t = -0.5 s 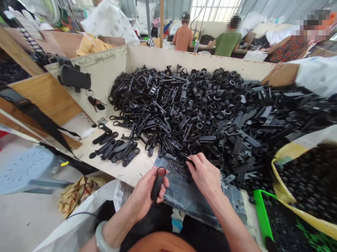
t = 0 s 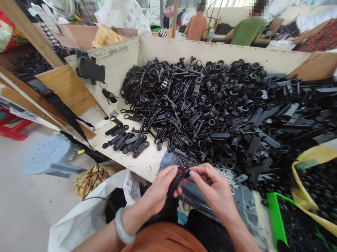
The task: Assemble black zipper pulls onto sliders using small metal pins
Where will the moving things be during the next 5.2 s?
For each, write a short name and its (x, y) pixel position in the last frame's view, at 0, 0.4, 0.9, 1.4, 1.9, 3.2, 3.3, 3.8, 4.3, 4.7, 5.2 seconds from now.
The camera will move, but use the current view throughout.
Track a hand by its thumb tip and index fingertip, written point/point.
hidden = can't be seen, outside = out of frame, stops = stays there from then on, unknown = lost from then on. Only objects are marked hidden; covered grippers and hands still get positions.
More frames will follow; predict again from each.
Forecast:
black plastic pull with ring end: (176, 181) (179, 181) (181, 182) (182, 184) (183, 187) (174, 186) (175, 187) (170, 200) (170, 167) (169, 170) (168, 178)
black plastic ring insert: (186, 174) (186, 176) (186, 179) (187, 181) (187, 183) (178, 180) (178, 180) (176, 188) (174, 165) (172, 166) (171, 171)
thin metal pick tool: hidden hidden hidden hidden hidden hidden hidden hidden (211, 182) (197, 179) (200, 178)
left hand: (181, 167)/(185, 173) (183, 185)/(193, 181) (193, 184)/(194, 183) (191, 188)/(194, 186) (191, 188)/(194, 188) (182, 196)/(182, 188) (184, 195)/(181, 188) (182, 203)/(183, 197) (170, 169)/(169, 173) (181, 171)/(174, 177) (179, 176)/(178, 182)
right hand: (194, 171)/(191, 173) (192, 175)/(189, 177) (194, 180)/(190, 179) (196, 185)/(188, 180) (197, 188)/(189, 184) (184, 179)/(178, 174) (184, 178)/(177, 174) (179, 189)/(174, 180) (206, 179)/(203, 181) (201, 178)/(197, 181) (199, 176)/(198, 182)

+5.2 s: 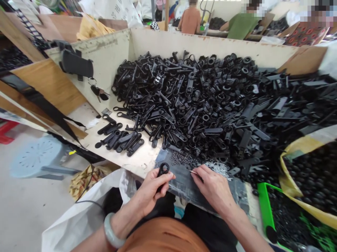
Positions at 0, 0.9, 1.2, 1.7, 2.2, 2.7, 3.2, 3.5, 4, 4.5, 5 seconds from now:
black plastic pull with ring end: (162, 175) (168, 176) (168, 176) (168, 176) (168, 176) (170, 182) (174, 184) (174, 181) (175, 179) (173, 176) (174, 173)
black plastic ring insert: (165, 168) (171, 170) (171, 172) (171, 171) (170, 170) (171, 170) (177, 173) (176, 172) stops
thin metal pick tool: (194, 173) (196, 174) (195, 175) (195, 176) (193, 177) (197, 183) (204, 175) hidden hidden hidden hidden
small metal pin: hidden (182, 176) (184, 178) (181, 178) (179, 176) (181, 176) (190, 175) (180, 180) (179, 181) hidden hidden
left hand: (173, 172)/(172, 178) (181, 174)/(178, 181) (182, 177)/(178, 184) (181, 177)/(177, 183) (180, 176)/(175, 181) (181, 175)/(174, 182) (187, 191)/(187, 183) (185, 196)/(184, 184) (177, 198)/(177, 186) (180, 178)/(179, 182) (176, 176)/(177, 180)
right hand: (193, 171)/(192, 177) (184, 176)/(182, 180) (187, 178)/(184, 180) (184, 177)/(180, 179) (182, 178)/(179, 179) (184, 181)/(181, 175) (191, 177)/(190, 175) (183, 183)/(180, 179) (182, 181)/(178, 181) (184, 184)/(174, 175) (183, 184)/(174, 175)

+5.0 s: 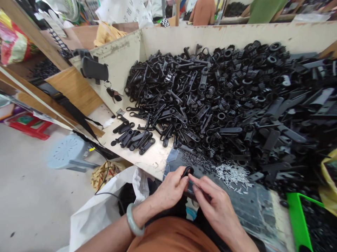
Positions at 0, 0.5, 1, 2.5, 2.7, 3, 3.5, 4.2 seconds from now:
black plastic pull with ring end: (186, 174) (185, 171) (185, 172) (193, 174) stops
black plastic ring insert: (190, 170) (188, 169) (188, 169) (193, 162) (191, 163) (190, 162) stops
flat black plastic cover: hidden hidden hidden (283, 139) (253, 152) (204, 173) (195, 175) (193, 176)
thin metal pick tool: hidden (194, 178) (191, 179) (280, 155) hidden hidden hidden hidden
left hand: (189, 177)/(190, 181) (189, 174)/(189, 176) (187, 175)/(189, 177) (194, 171)/(195, 164) (191, 175)/(197, 165) (189, 169)/(194, 164) (193, 172)/(194, 163) (199, 173)/(199, 167)
right hand: (196, 185)/(186, 176) (200, 186)/(190, 175) (197, 184)/(187, 181) (255, 152)/(252, 150) unknown

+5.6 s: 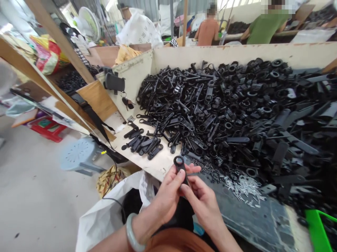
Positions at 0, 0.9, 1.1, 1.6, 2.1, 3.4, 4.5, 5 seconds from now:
black plastic pull with ring end: (182, 172) (152, 142) (150, 143) (151, 148) stops
thin metal pick tool: hidden (192, 151) (184, 148) (209, 158) (242, 171) (217, 185) (225, 196) (230, 203)
black plastic pull with ring end: hidden hidden (183, 150) (203, 174) (195, 189) (194, 193) (198, 189) (201, 191)
left hand: (184, 169)/(188, 168) (156, 147)/(155, 136) (153, 148)/(155, 138) (191, 166)/(198, 172) (199, 178)/(202, 180) (200, 181)/(207, 186) (207, 191)/(209, 190) (206, 193)/(209, 190)
right hand: (184, 185)/(181, 183) (194, 155)/(193, 153) (188, 151)/(186, 153) (213, 177)/(204, 176) (238, 176)/(239, 171) (212, 188)/(206, 180) (208, 190)/(206, 185) (209, 195)/(209, 191)

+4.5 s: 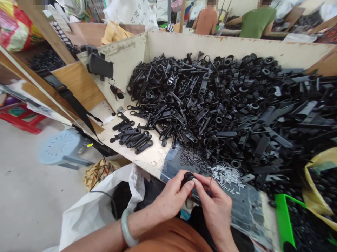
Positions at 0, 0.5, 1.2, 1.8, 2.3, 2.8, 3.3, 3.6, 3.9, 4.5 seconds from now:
thin metal pick tool: (210, 185) (214, 191) (223, 204) hidden hidden hidden hidden (220, 238) (217, 233) (203, 211)
black plastic pull with ring end: (186, 180) (188, 181) (194, 187) (199, 201) (204, 234) outside outside (193, 235) (182, 236) (177, 229)
black plastic ring insert: (190, 177) (191, 179) (196, 185) (203, 200) (209, 236) outside outside (193, 240) (190, 231) (186, 218)
left hand: (194, 181)/(196, 180) (193, 183)/(196, 180) (198, 191)/(199, 181) (206, 206)/(205, 203) outside/(213, 230) outside outside/(205, 245) (194, 239)/(195, 207) outside/(196, 234) (193, 246)/(193, 235)
right hand: (195, 180)/(193, 176) (196, 185)/(196, 182) (202, 195)/(199, 190) (212, 216)/(209, 210) outside outside outside (206, 249)/(197, 228) (199, 241)/(188, 211) (192, 218)/(183, 196)

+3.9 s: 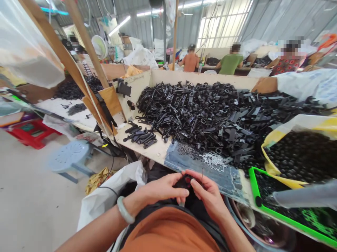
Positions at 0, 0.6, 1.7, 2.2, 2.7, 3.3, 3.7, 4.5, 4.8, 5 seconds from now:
thin metal pick tool: (203, 177) (195, 171) hidden (197, 163) (197, 151) (205, 151) (201, 155) (200, 149) (198, 150) (197, 150)
black plastic pull with ring end: (182, 183) (179, 181) (183, 170) (182, 162) (178, 156) (193, 159) (180, 157) (178, 151) stops
black plastic ring insert: (187, 180) (184, 175) (187, 165) (185, 157) (180, 154) (195, 159) (182, 156) (179, 148) stops
left hand: (190, 194)/(191, 184) (188, 180)/(189, 183) (193, 168)/(192, 171) (188, 160)/(187, 166) (179, 156)/(179, 160) (188, 158)/(191, 159) (179, 158)/(184, 157) (187, 149)/(185, 155) stops
right hand: (192, 179)/(186, 173) (188, 174)/(182, 167) (190, 167)/(185, 163) (195, 164)/(191, 159) (196, 152)/(194, 156) (201, 152)/(199, 155) (198, 152)/(196, 155) (192, 148)/(190, 151) (189, 149)/(188, 151) (189, 150)/(187, 152)

